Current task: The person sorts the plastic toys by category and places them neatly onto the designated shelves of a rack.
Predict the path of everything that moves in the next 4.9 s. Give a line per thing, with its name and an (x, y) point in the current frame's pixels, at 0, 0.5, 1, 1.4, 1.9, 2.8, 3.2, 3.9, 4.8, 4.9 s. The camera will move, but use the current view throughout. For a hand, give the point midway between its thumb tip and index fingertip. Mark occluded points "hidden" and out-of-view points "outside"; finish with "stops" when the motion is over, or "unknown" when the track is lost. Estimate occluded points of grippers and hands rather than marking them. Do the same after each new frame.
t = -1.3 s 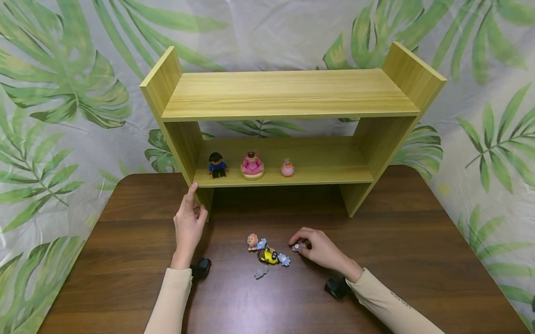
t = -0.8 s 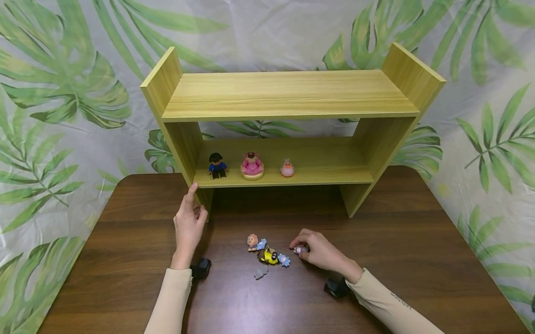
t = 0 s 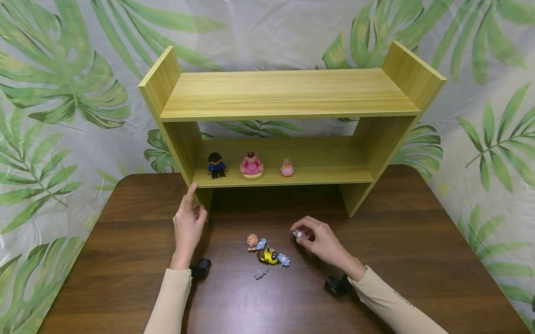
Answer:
small gray animal figurine: (298, 234) (301, 227) (301, 220) (305, 213) (311, 200) (318, 176) (317, 170) stops
right hand: (297, 234) (299, 227) (301, 219) (306, 214) (312, 201) (320, 176) (318, 170) (317, 168) (323, 170) (325, 171)

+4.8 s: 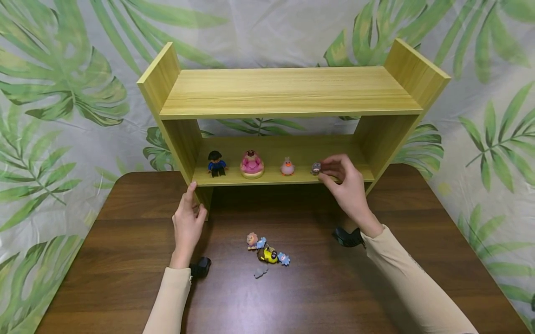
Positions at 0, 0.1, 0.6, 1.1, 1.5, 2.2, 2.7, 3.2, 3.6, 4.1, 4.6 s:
small light blue figurine: (284, 258) (284, 258) (284, 258) (284, 258) (284, 258) (284, 258) (284, 258) (284, 259) (284, 259) (287, 255) (290, 246)
right hand: (324, 169) (326, 170) (331, 177) (319, 196) (304, 217) (289, 248) (286, 258) (283, 260) (283, 260) (287, 255) (291, 245)

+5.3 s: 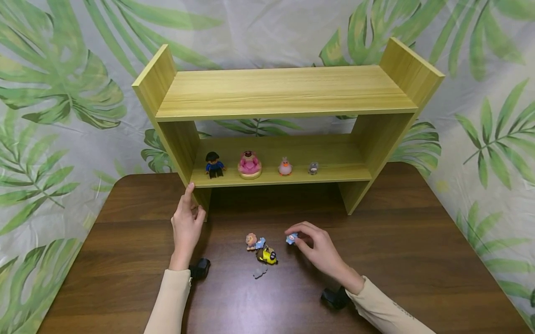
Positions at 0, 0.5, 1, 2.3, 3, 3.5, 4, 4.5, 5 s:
small light blue figurine: (292, 238) (298, 232) (301, 227) (320, 206) (336, 182) (341, 171) stops
right hand: (293, 235) (296, 231) (301, 225) (320, 204) (337, 181) (342, 168) stops

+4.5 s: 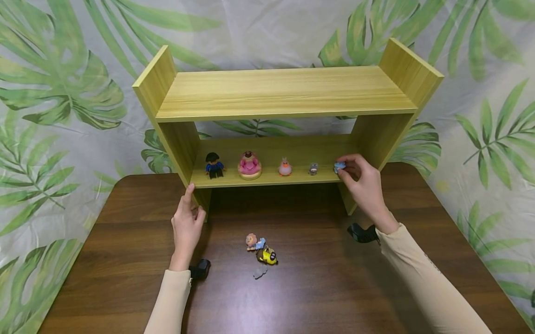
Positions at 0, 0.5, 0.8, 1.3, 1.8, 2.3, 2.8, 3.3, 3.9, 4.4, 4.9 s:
yellow and brown minion toy: (267, 255) (267, 255) (267, 255) (267, 255) (267, 255) (267, 255) (267, 255) (266, 255) (267, 256) (272, 250) (280, 243)
right hand: (340, 166) (343, 166) (349, 167) (346, 182) (318, 207) (299, 231) (283, 248) (274, 256) (274, 256) (277, 249) (282, 235)

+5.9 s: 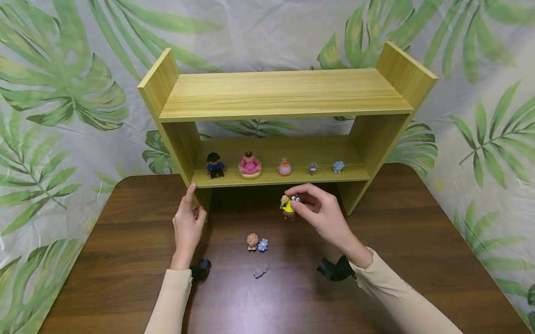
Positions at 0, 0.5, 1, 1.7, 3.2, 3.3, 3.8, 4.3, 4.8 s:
yellow and brown minion toy: (290, 206) (291, 194) (290, 176) (279, 152) (242, 105) (238, 104) (216, 97) (199, 91) (190, 91)
right hand: (292, 199) (293, 188) (291, 171) (278, 148) (241, 101) (238, 99) (214, 92) (197, 85) (189, 85)

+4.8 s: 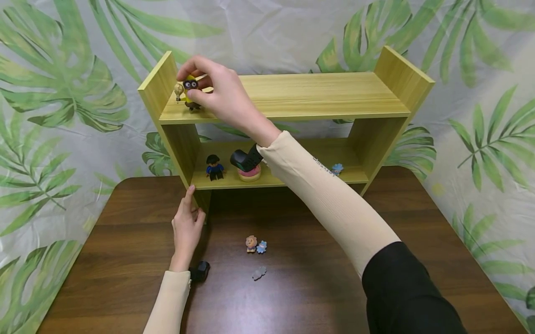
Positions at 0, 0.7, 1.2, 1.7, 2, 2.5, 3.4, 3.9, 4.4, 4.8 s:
right hand: (189, 88) (188, 89) (193, 91) (204, 85) (215, 90) (237, 119) (260, 174) (264, 205) (264, 225) (262, 234)

